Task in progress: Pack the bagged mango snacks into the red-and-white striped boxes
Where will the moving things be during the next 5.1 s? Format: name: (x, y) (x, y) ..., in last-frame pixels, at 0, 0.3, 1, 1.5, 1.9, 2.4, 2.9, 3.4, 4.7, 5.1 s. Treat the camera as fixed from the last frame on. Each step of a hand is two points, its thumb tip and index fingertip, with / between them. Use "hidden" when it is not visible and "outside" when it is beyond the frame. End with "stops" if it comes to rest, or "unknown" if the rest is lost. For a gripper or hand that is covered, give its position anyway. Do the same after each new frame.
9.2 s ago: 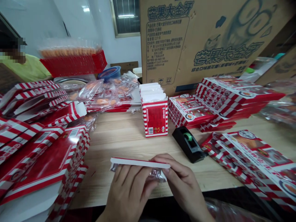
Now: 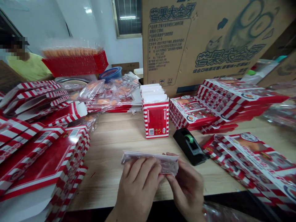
red-and-white striped snack box: (150, 163) (151, 164) (149, 169) (147, 175) (143, 171) (140, 171) (137, 173) (127, 181) (148, 174) (148, 178)
left hand: (160, 173)/(160, 166) (146, 176)/(157, 172) (133, 170)/(143, 187) (134, 186)/(145, 173) (137, 187)/(144, 170) (125, 169)/(128, 160) (125, 173)/(126, 157) (127, 187)/(130, 178) (136, 181)/(135, 176) (133, 184)/(133, 178)
right hand: (169, 173)/(178, 162) (172, 171)/(165, 170) (164, 178)/(161, 180) (166, 181)/(162, 177) (154, 174)/(152, 173) (148, 170)/(145, 167) (148, 174)/(142, 173) (136, 183)/(130, 184) (164, 177)/(162, 172) (166, 180)/(159, 171)

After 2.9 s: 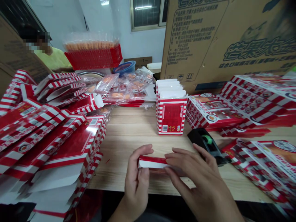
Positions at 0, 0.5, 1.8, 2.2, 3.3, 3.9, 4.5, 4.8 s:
red-and-white striped snack box: (158, 164) (149, 169) (170, 167) (170, 170) (168, 169) (169, 171) (167, 174) (167, 171)
left hand: (145, 163)/(148, 148) (147, 175)/(152, 167) (155, 171)/(155, 166) (154, 173)/(154, 168) (153, 173)/(159, 176) (159, 180)/(159, 175) (158, 186)/(156, 169) (141, 156)/(149, 160)
right hand: (169, 166)/(164, 165) (160, 172)/(152, 173) (188, 172)/(185, 166) (191, 175)/(183, 165) (195, 178)/(194, 179) (188, 182)/(192, 175) (184, 196)/(185, 185) (179, 185)/(180, 188)

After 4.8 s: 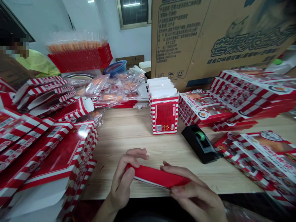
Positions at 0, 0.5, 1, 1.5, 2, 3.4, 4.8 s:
red-and-white striped snack box: (158, 178) (156, 168) (166, 178) (160, 176) (178, 172) (197, 192) (237, 185)
left hand: (132, 164)/(139, 168) (135, 181)/(143, 184) (148, 183)/(156, 184) (139, 194)/(151, 182) (161, 196)/(173, 177) (177, 201)/(176, 197) outside/(220, 208)
right hand: (172, 190)/(171, 196) (173, 176)/(170, 176) (206, 174)/(187, 169) (218, 151)/(217, 155) (213, 161)/(216, 164) (183, 182)/(188, 205) (237, 194)/(233, 174)

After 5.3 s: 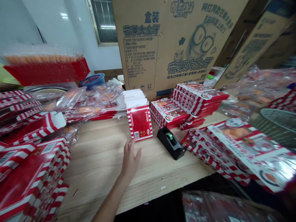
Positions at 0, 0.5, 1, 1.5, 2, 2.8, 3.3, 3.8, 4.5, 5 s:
red-and-white striped snack box: (192, 150) (215, 141) stops
red-and-white striped snack box: (140, 122) (141, 125) (131, 160) (124, 159) (120, 159) (120, 161) (122, 162) (123, 163) (136, 159) (136, 159)
left hand: (140, 149)/(138, 139) (134, 138)/(134, 136) (119, 169)/(107, 156) (110, 159)/(111, 146) (117, 168)/(123, 172) (115, 172)/(124, 163) (121, 173)/(125, 171) (121, 171)/(124, 171) (127, 166)/(130, 166) (130, 171)/(134, 169)

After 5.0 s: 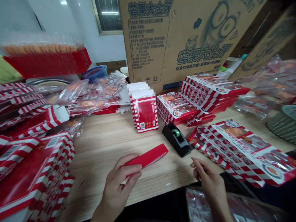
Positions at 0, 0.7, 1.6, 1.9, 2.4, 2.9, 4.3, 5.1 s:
red-and-white striped snack box: (144, 159) (148, 164) (86, 157) stops
red-and-white striped snack box: (145, 113) (145, 113) (141, 120) (132, 151) (135, 166) (136, 172) (131, 169) (139, 164)
left hand: (137, 170)/(142, 168) (140, 172)/(152, 157) (115, 159)/(117, 151) (117, 145)/(110, 133) (110, 161)/(114, 157) (120, 173)/(128, 180) (125, 179)/(131, 177) (128, 170)/(131, 170)
right hand: (192, 158)/(190, 159) (152, 159)/(158, 141) (147, 121)/(148, 118) (149, 146)/(148, 135) (159, 155)/(152, 152) (150, 178)/(149, 172) (141, 175)/(138, 176) (189, 143)/(188, 146)

